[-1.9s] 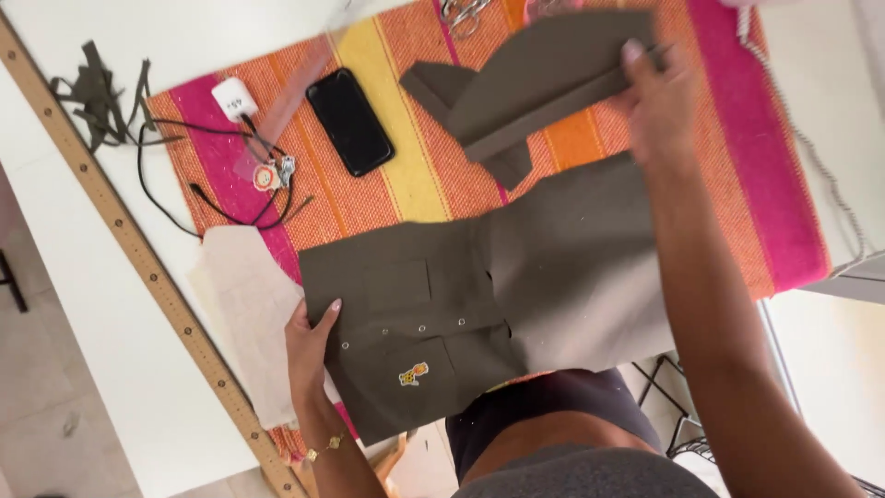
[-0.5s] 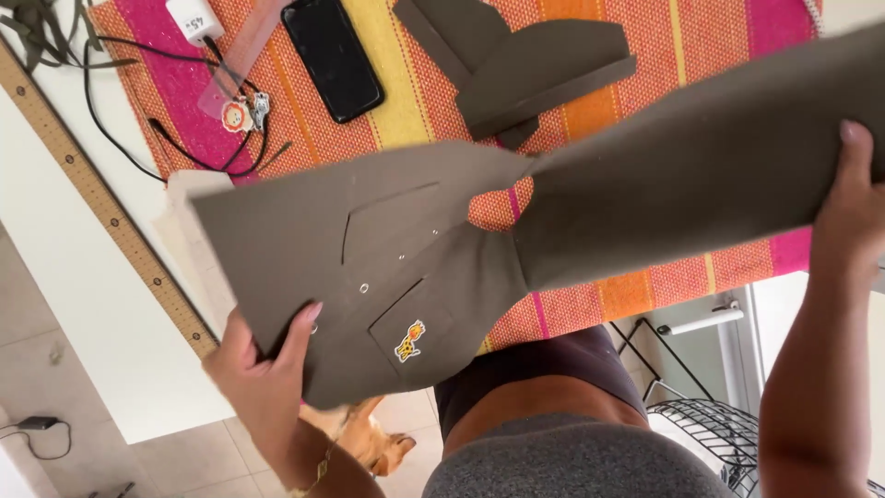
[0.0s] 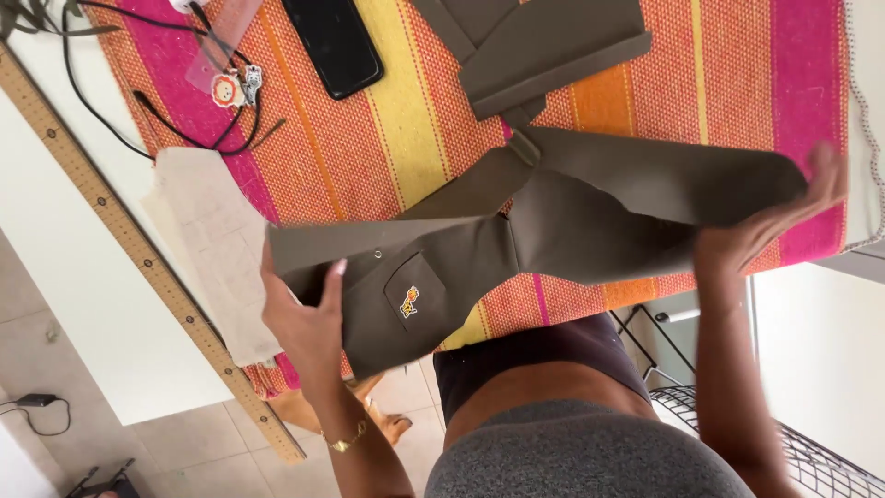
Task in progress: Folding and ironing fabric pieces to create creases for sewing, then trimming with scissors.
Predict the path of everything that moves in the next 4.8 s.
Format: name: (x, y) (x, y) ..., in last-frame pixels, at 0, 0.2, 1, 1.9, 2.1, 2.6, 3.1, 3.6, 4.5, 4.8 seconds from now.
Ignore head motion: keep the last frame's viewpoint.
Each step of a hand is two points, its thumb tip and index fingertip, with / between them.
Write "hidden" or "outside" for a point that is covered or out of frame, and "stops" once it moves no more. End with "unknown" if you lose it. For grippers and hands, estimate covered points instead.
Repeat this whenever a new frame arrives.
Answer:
olive shirt body with pockets: (519, 228) (518, 218) (509, 228) (515, 199) (524, 185) (498, 189) (498, 198) (497, 213) stops
olive fabric sleeve piece: (553, 48) (553, 48) (553, 48) (553, 48) (553, 48) (553, 48) (553, 48) (513, 46) (674, 332) (760, 342)
left hand: (330, 268)/(267, 230) (320, 266)/(311, 253) (418, 239)/(429, 210) (492, 249)/(474, 229) (487, 232)/(474, 207) (486, 232)/(495, 191) (499, 245)/(506, 203) (562, 324)/(546, 288) (562, 250)/(586, 229) (715, 242)/(711, 218)
right hand: (787, 187)/(805, 145) (810, 185)/(854, 148) (453, 208)/(437, 191) (531, 188)/(550, 167) (539, 188)/(558, 179) (587, 191)/(602, 188) (664, 53)/(660, 26) (582, 29)/(544, 32) (732, 341)/(651, 337) (720, 344)/(686, 342)

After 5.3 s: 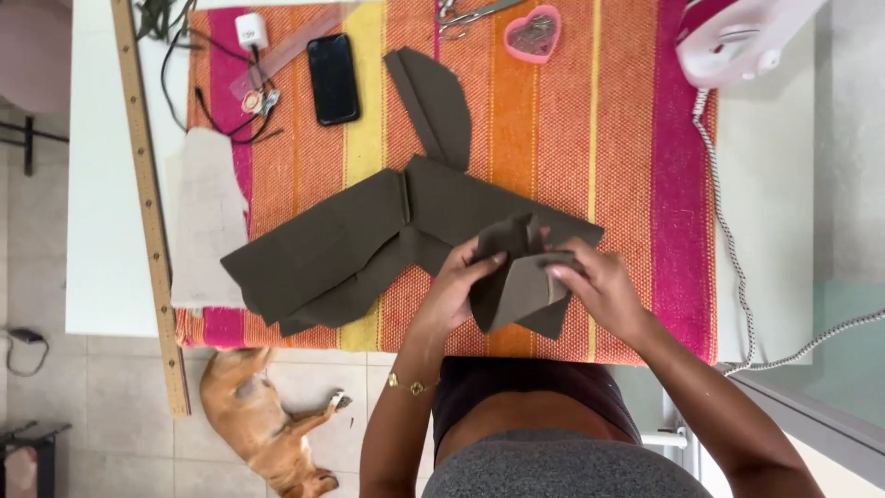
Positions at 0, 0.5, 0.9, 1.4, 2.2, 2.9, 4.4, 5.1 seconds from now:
olive fabric sleeve piece: (519, 274) (525, 289) (529, 289) (530, 287) (539, 238) (533, 225) (455, 249) (530, 270)
silver scissors with ribbon: (470, 17) (470, 17) (470, 17) (470, 17) (470, 17) (470, 17) (463, 47) (566, 149)
left hand: (510, 251)/(520, 228) (509, 247)/(526, 252) (519, 257)/(534, 269) (510, 250)/(543, 263) (512, 263)/(503, 248) (477, 213)/(463, 205) (431, 219)/(432, 205) (524, 234)/(531, 219)
right hand: (548, 276)/(552, 256) (528, 255)/(552, 249) (534, 257)/(564, 250) (542, 257)/(557, 239) (603, 225)/(627, 236) (573, 252)/(584, 259) (472, 39)/(463, 38) (591, 172)/(586, 147)

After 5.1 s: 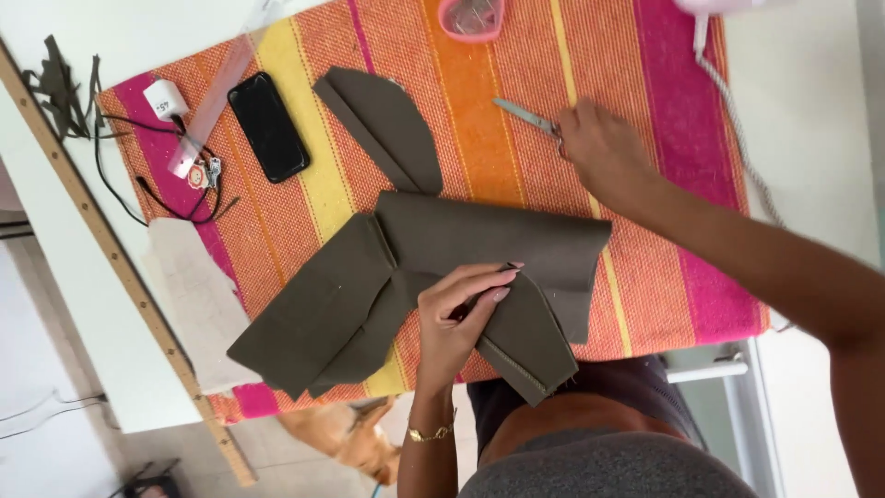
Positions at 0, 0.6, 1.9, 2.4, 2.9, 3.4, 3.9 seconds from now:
olive fabric sleeve piece: (526, 339) (526, 380) (557, 393) (557, 393) (548, 392) (549, 394) (555, 392)
silver scissors with ribbon: (546, 125) (584, 301) (618, 324) (618, 319) (577, 295) (593, 323) (597, 314)
left hand: (511, 292)/(515, 276) (508, 337)/(522, 322) (524, 358)/(553, 349) (530, 355)/(557, 348) (518, 354)/(539, 341) (516, 361)/(536, 351) (520, 351)/(549, 340)
right hand: (581, 147)/(568, 122) (612, 335)/(594, 279) (608, 326)/(649, 299) (620, 308)/(640, 304) (591, 324)/(584, 275) (597, 347)/(618, 297) (600, 303)/(624, 289)

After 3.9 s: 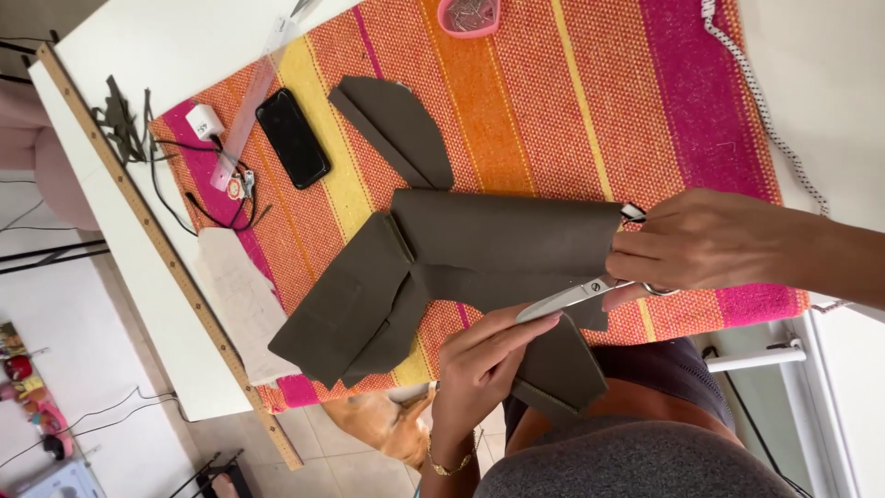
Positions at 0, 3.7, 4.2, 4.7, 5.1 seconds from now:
olive fabric sleeve piece: (560, 367) (519, 362) (494, 342) (507, 305) (511, 305)
silver scissors with ribbon: (595, 288) (529, 112) stops
white and magenta iron: hidden hidden outside outside (628, 0)
left hand: (526, 328)/(552, 316) (493, 326)/(502, 307) (458, 307)/(455, 290) (458, 289)/(457, 257) (456, 302)/(485, 263)

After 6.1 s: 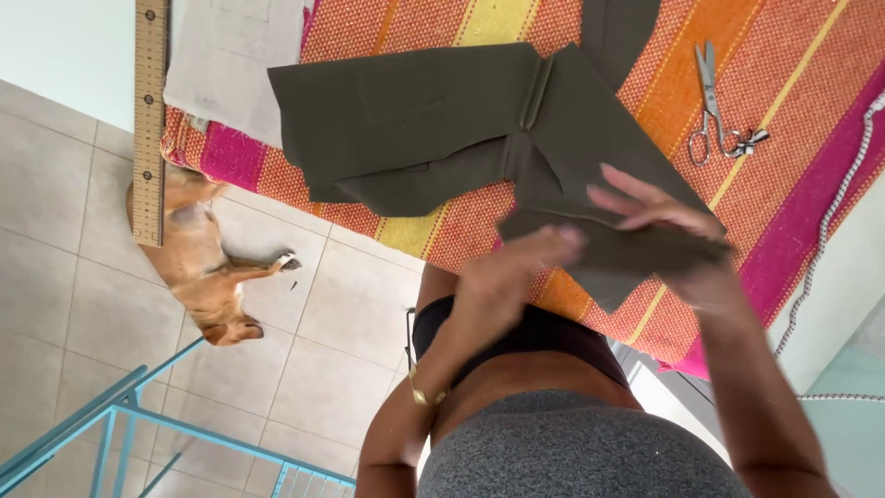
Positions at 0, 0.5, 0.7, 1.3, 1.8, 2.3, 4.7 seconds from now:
olive shirt body with pockets: (519, 138) (519, 138) (520, 141) (514, 183) (513, 182) (513, 180) (490, 162)
olive fabric sleeve piece: (615, 242) (611, 166) (634, 52) (513, 115) (515, 124) (508, 125) (506, 126)
left hand: (544, 264)/(580, 245) (498, 233)/(506, 211) (495, 190)/(496, 194) (492, 172)/(493, 193) (484, 171)/(499, 184) (481, 171)/(497, 188) (501, 166)/(502, 190)
right hand: (630, 236)/(614, 221) (642, 194)/(639, 183) (640, 110)/(634, 70) (525, 120)/(498, 111) (526, 122)/(509, 123) (519, 120)/(514, 123) outside

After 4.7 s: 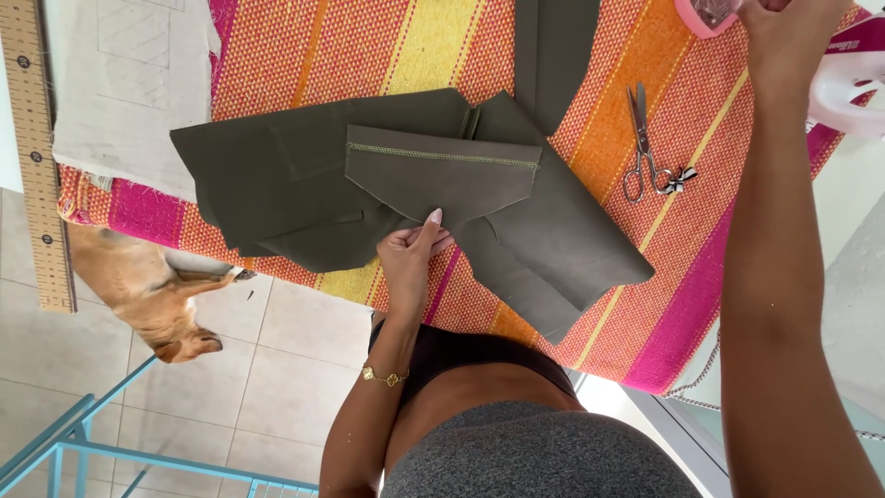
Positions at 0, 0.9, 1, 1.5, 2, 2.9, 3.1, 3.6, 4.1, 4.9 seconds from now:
olive shirt body with pockets: (429, 208) (428, 213) (427, 213) (426, 211) (427, 211) (414, 208) (424, 198) (388, 178) (411, 188) (424, 199)
olive fabric sleeve piece: (442, 172) (441, 171) (443, 171) (439, 171) (439, 169) (426, 162) (426, 161) (434, 157) (418, 157) (415, 170)
sewing pin: hidden (692, 51) (682, 61) (696, 58) (697, 77) (438, 205) (438, 206) hidden hidden (429, 202)
left hand: (439, 214)/(442, 237) (439, 212)/(442, 233) (441, 213)/(444, 236) (438, 213)/(444, 228) (438, 211)/(443, 230) (437, 210)/(442, 223) (439, 211)/(437, 233) (435, 190)/(440, 213) (439, 192)/(442, 206) (434, 212)/(437, 211)
right hand: outside/(775, 11) (702, 43)/(707, 46) (695, 53)/(695, 55) (709, 53)/(713, 61) (717, 75)/(717, 73) (442, 202)/(437, 195) (440, 198)/(439, 199) (457, 193)/(450, 201) (441, 179)/(453, 193) (439, 191)/(440, 199)

